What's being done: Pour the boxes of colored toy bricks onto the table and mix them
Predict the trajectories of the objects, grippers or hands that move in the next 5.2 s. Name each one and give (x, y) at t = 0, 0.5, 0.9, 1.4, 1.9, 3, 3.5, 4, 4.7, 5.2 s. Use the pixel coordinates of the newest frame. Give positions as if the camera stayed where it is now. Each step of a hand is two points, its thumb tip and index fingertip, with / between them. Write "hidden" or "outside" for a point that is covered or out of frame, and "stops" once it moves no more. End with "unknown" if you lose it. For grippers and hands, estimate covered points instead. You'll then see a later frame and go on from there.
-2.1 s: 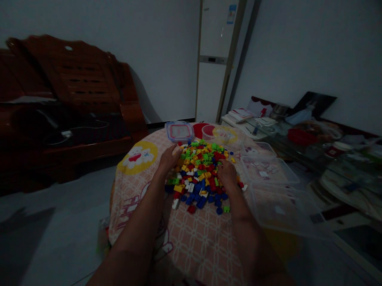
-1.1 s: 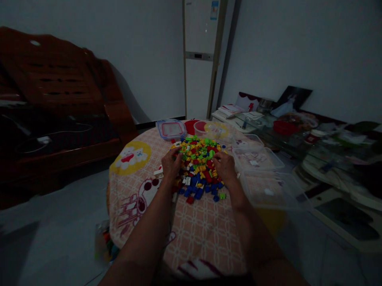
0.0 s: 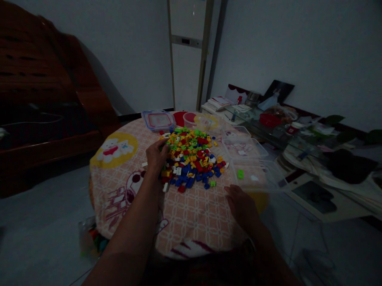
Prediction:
small green toy brick: hidden hidden hidden hidden hidden hidden hidden hidden (215, 171) (238, 166)
left hand: (167, 146)/(168, 140) (167, 146)/(168, 140) (167, 146)/(168, 140) (166, 148)/(168, 139) (173, 148)/(173, 144) (149, 149)/(147, 145) (154, 153)/(155, 150) stops
right hand: (229, 196)/(223, 190) (220, 190)/(214, 186) (208, 171)/(204, 165) (210, 165)/(206, 160) (213, 164)/(208, 161) (206, 164)/(203, 162) (213, 158)/(208, 158) (226, 161)/(222, 159) (216, 174)/(211, 173) (239, 167)/(234, 164)

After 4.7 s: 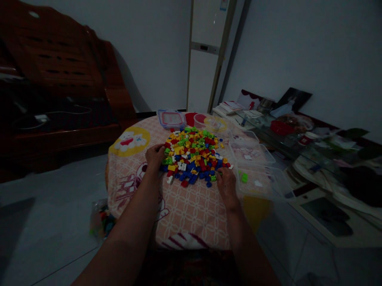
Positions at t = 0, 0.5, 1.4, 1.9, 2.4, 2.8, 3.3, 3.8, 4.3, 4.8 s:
small green toy brick: (213, 178) (213, 178) (218, 175) (229, 180) (242, 185) stops
small green toy brick: (218, 171) (242, 168) hidden hidden (241, 179) (241, 179) (241, 179) (241, 179) (241, 179) hidden
right hand: (220, 174)/(215, 173) (243, 169)/(238, 166) (220, 178)/(218, 175) (230, 170)/(229, 165) (198, 168)/(192, 162) (211, 168)/(204, 165) (203, 166)/(202, 162) (206, 166)/(205, 162) (221, 165)/(220, 162) (217, 164)/(213, 164)

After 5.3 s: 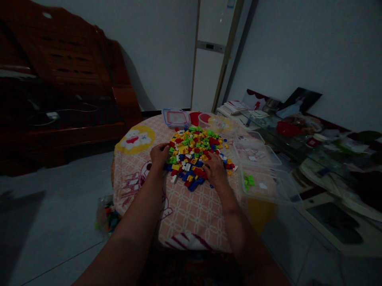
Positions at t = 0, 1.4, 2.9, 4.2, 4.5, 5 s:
small green toy brick: hidden hidden hidden (219, 156) (242, 165) (245, 172)
right hand: (205, 166)/(202, 166) (212, 160)/(203, 160) (241, 160)/(236, 158) (218, 157)/(218, 157) (245, 168)/(244, 168) (231, 163)/(229, 164)

